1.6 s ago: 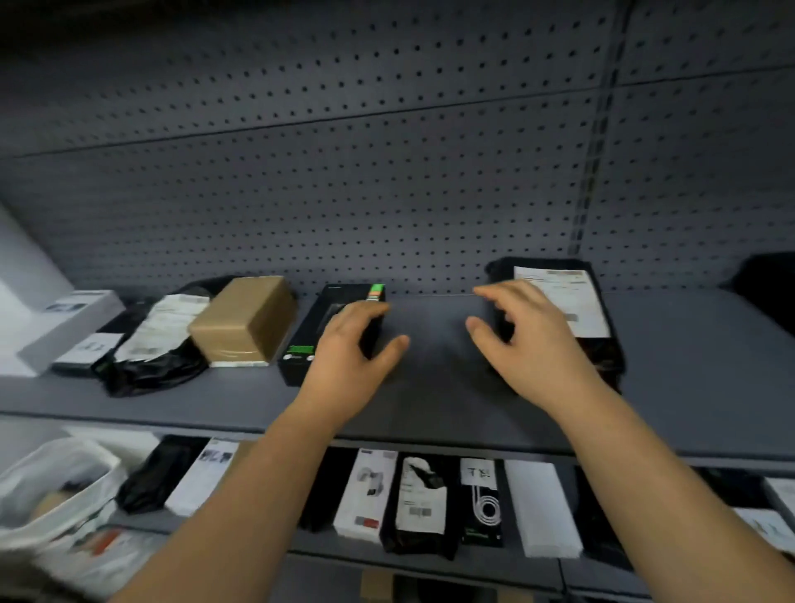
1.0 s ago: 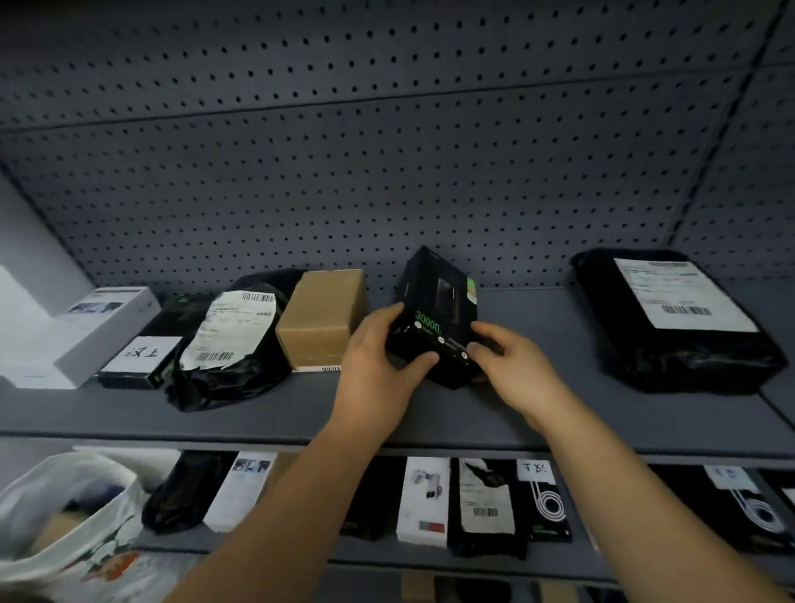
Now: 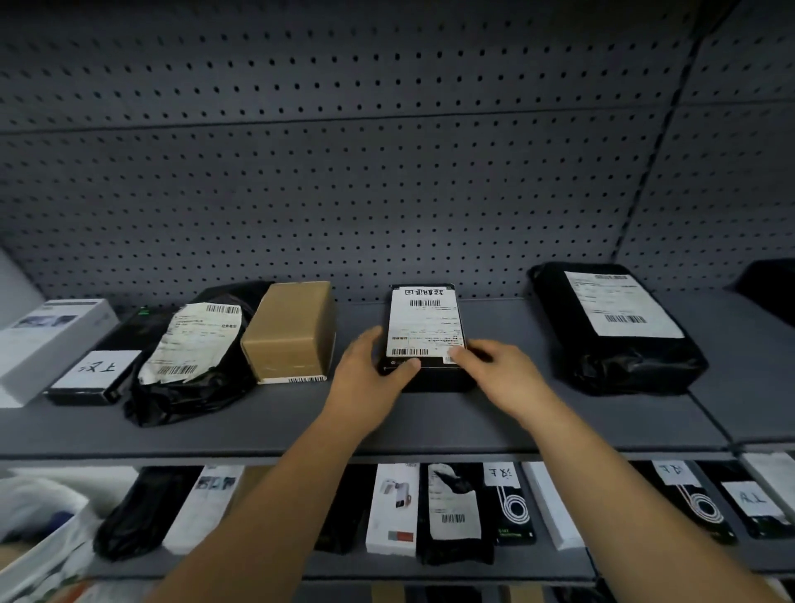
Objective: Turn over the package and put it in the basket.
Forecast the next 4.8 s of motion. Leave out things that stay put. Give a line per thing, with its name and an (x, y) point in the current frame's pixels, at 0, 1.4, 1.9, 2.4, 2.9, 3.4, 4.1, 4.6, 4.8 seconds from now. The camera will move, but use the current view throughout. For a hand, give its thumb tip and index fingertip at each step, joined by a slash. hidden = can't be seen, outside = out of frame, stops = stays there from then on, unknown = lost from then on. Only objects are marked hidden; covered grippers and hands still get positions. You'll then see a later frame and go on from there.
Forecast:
black box with shipping label: (425, 333) (405, 234) (392, 242) (422, 243) outside hidden hidden hidden hidden
left hand: (416, 361)/(394, 331) (372, 291)/(367, 297) (348, 295)/(349, 292) (364, 298)/(365, 284) outside unknown
right hand: (451, 346)/(450, 345) (439, 304)/(449, 278) (427, 312)/(437, 294) (446, 323)/(445, 321) outside unknown

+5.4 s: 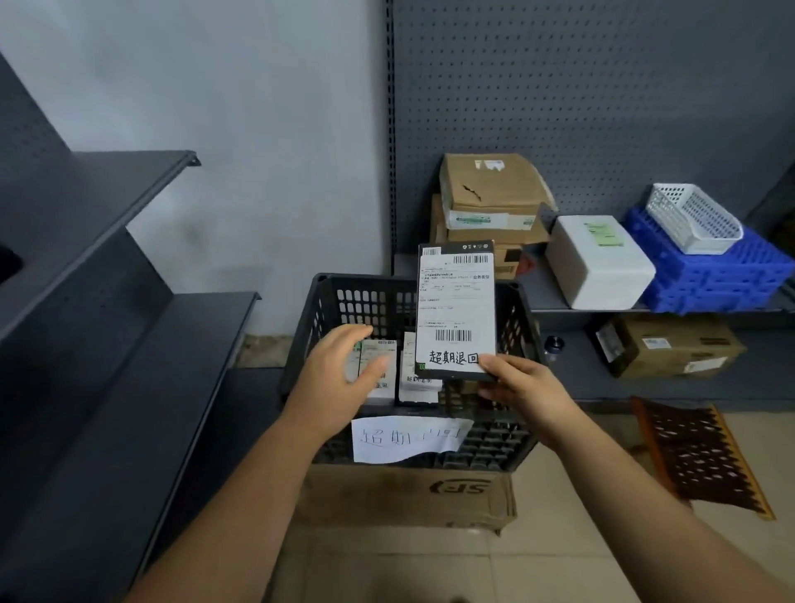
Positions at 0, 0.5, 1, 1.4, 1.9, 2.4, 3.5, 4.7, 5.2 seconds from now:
black box with shipping label: (456, 310) (408, 325) (376, 353) (378, 357) (380, 358) (366, 331) hidden hidden hidden
left hand: (382, 357)/(373, 325) (372, 333)/(363, 317) (348, 348)/(343, 339) (348, 348)/(343, 338) (349, 348)/(344, 336) (335, 310)/(326, 288) unknown
right hand: (480, 358)/(472, 363) (427, 351)/(424, 357) (388, 371)/(399, 370) (386, 374)/(399, 378) (394, 370)/(403, 372) (385, 316)/(389, 300) unknown

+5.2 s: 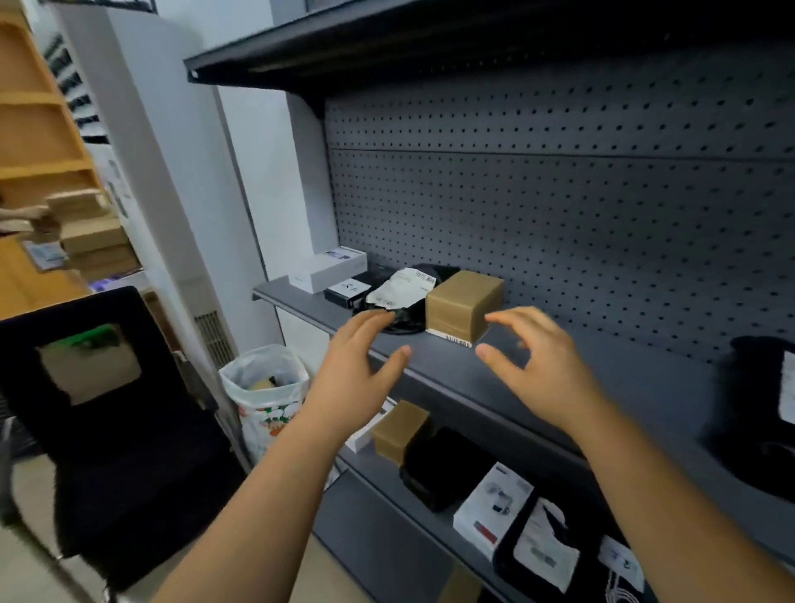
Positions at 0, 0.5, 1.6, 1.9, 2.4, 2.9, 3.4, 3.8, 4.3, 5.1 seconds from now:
small brown cardboard box: (465, 306) (459, 303) (480, 303) (480, 310) (491, 317) (494, 319) (502, 320) (501, 322) (500, 275) (490, 275)
left hand: (408, 346)/(395, 312) (434, 302)/(427, 280) (455, 299)/(463, 274) (471, 302)/(475, 285) (460, 303)/(467, 297) (461, 295)/(466, 290) (477, 293)/(478, 294) (470, 298)/(472, 310) (457, 287)/(464, 279) (417, 289)/(435, 268)
right hand: (479, 344)/(481, 318) (460, 289)/(467, 281) (494, 299)/(498, 290) (521, 309)/(515, 308) (529, 310)/(531, 304) (502, 339)/(517, 297) (536, 322)/(558, 306) (513, 315)/(508, 335) (497, 303)/(521, 301) (458, 305)/(474, 316)

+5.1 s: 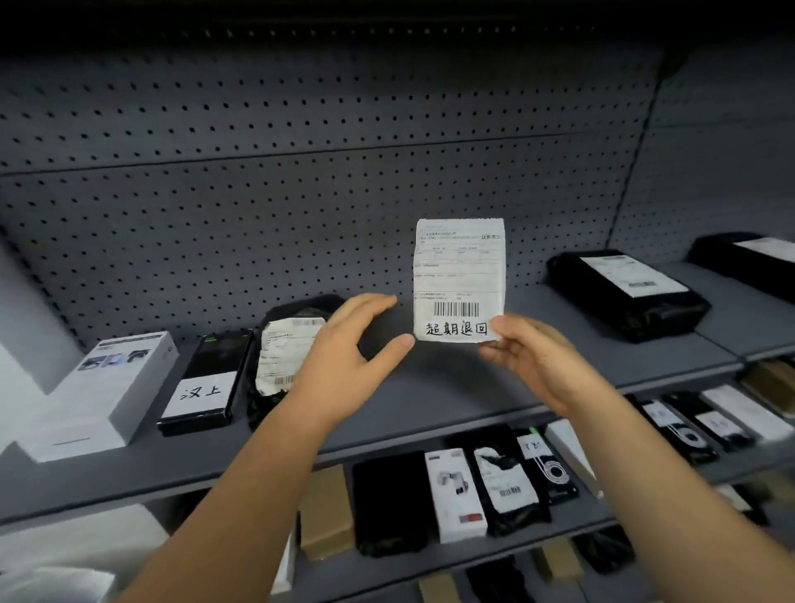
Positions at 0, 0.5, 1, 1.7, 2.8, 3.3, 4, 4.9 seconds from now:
small brown cardboard box: (458, 281) outside outside outside outside outside outside outside
left hand: (407, 335)/(398, 300) outside outside outside outside outside outside outside
right hand: (489, 327)/(478, 330) outside outside outside outside outside outside outside

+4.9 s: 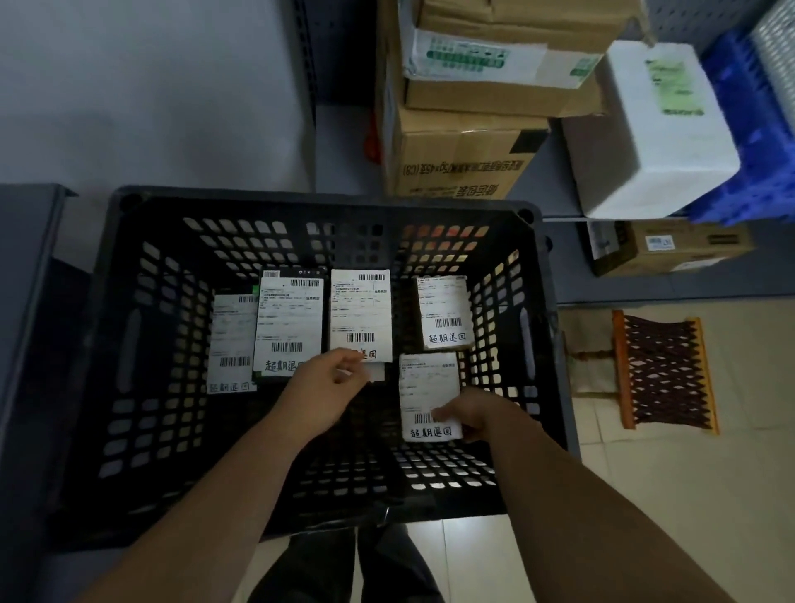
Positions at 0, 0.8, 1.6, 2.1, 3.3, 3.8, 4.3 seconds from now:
small brown cardboard box: (430, 395) (450, 453) hidden hidden hidden hidden hidden
left hand: (366, 368)/(368, 355) (364, 429)/(356, 382) unknown
right hand: (432, 423)/(435, 417) (426, 430)/(429, 365) unknown

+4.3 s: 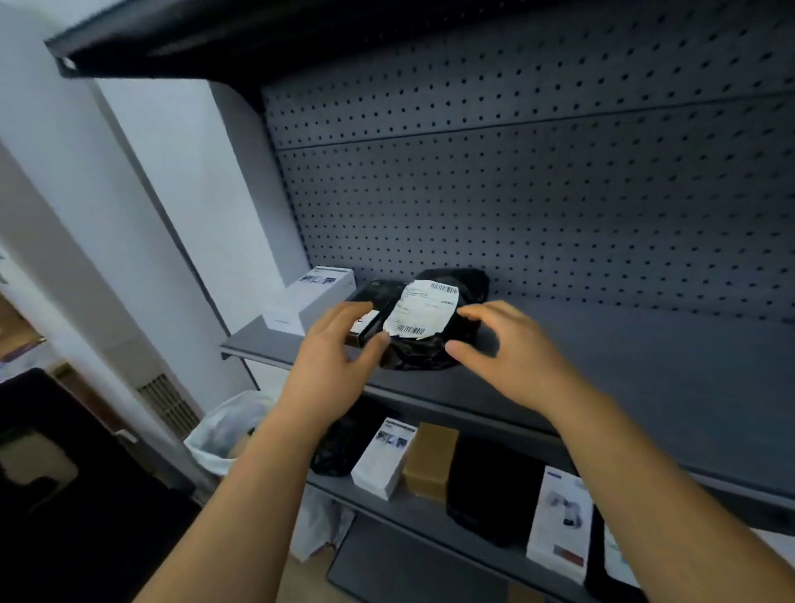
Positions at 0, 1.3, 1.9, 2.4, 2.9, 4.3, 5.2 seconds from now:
black plastic mailer with torn label: (426, 317) (420, 259) (419, 235) (425, 253) (438, 229) (484, 317) (484, 317)
slim black box with white labels: (369, 315) (369, 315) (369, 315) (369, 315) (369, 315) (366, 312) (387, 303)
left hand: (385, 334)/(375, 305) (382, 290)/(377, 270) (412, 313)/(402, 267) (381, 283)/(386, 271) (404, 300)/(411, 264) (354, 312)/(350, 292) (356, 327)/(364, 312)
right hand: (448, 341)/(455, 306) (431, 289)/(445, 260) (413, 262)/(420, 253) (452, 271)/(453, 260) (437, 263)/(438, 249) (383, 306)/(393, 289) (380, 311)/(391, 303)

